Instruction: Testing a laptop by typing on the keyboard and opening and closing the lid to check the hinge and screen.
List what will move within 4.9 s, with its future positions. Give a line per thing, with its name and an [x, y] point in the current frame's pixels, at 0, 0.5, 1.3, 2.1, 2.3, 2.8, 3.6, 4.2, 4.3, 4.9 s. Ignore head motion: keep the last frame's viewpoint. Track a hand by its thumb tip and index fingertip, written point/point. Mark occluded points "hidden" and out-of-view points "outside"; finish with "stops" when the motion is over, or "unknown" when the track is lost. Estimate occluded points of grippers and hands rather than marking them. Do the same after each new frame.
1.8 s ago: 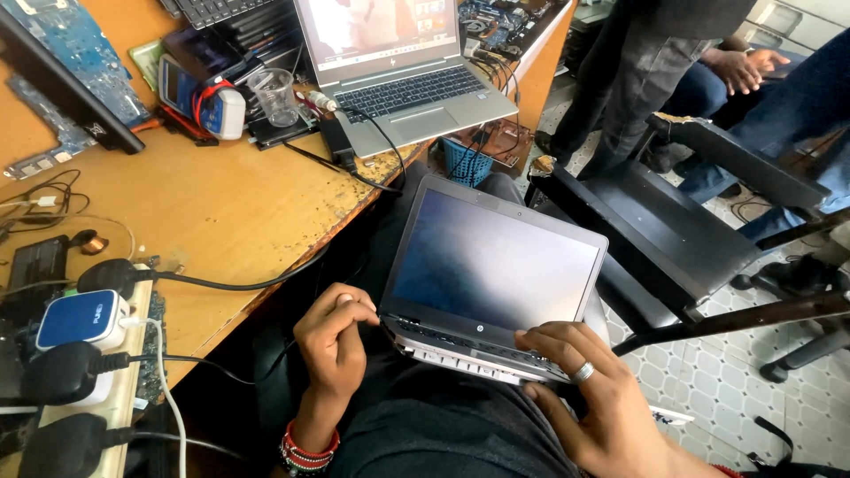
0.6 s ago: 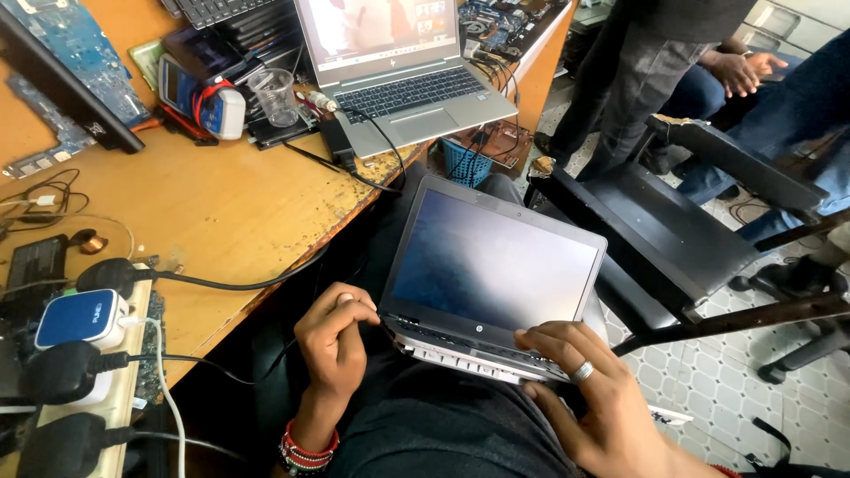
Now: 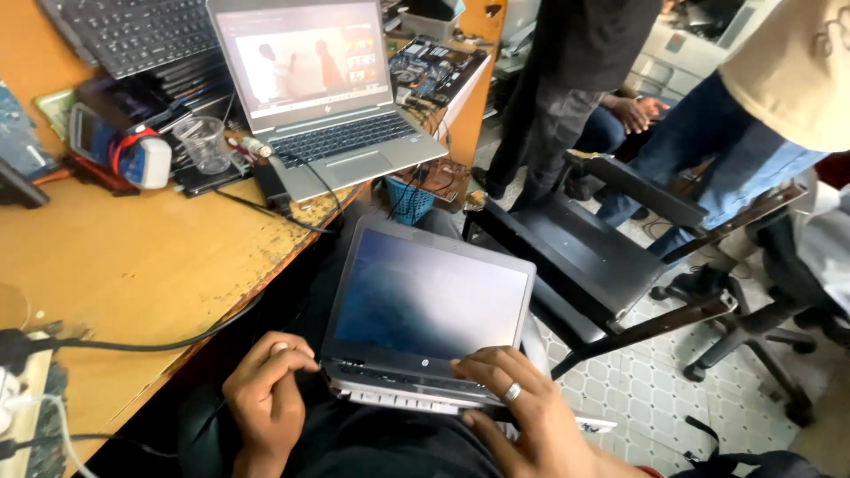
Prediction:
left hand: [283, 357]/[314, 371] [278, 346]/[311, 372] [280, 344]/[314, 374] [284, 347]/[312, 370] [286, 354]/[312, 371] [298, 344]/[275, 298] [309, 353]/[336, 344] [317, 360]/[343, 364] stops

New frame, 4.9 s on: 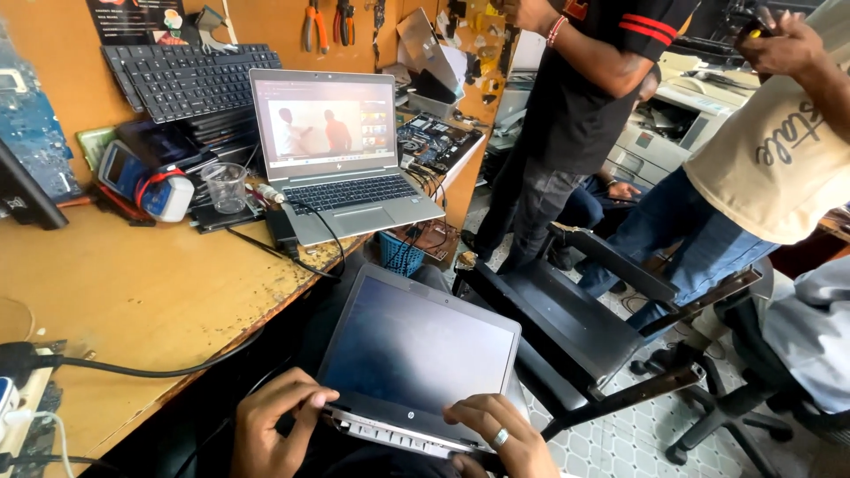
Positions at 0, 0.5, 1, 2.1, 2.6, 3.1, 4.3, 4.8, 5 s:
left hand: [321, 391]/[340, 402] [320, 392]/[338, 405] [320, 393]/[339, 404] [289, 384]/[258, 304] [322, 421]/[341, 400] [341, 432]/[344, 400] [340, 426]/[343, 400] stops

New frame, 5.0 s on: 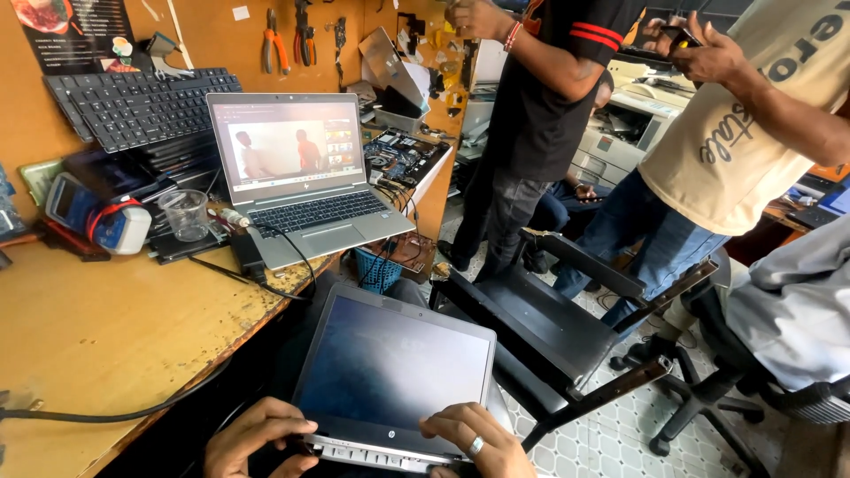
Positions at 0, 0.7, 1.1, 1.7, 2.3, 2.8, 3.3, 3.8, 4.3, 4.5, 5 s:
left hand: [316, 450]/[317, 425] [318, 452]/[318, 426] [286, 445]/[298, 370] [301, 411]/[335, 389] [314, 458]/[331, 429] [311, 457]/[324, 432] [312, 459]/[323, 429] [312, 459]/[322, 426] [295, 459]/[324, 430] stops

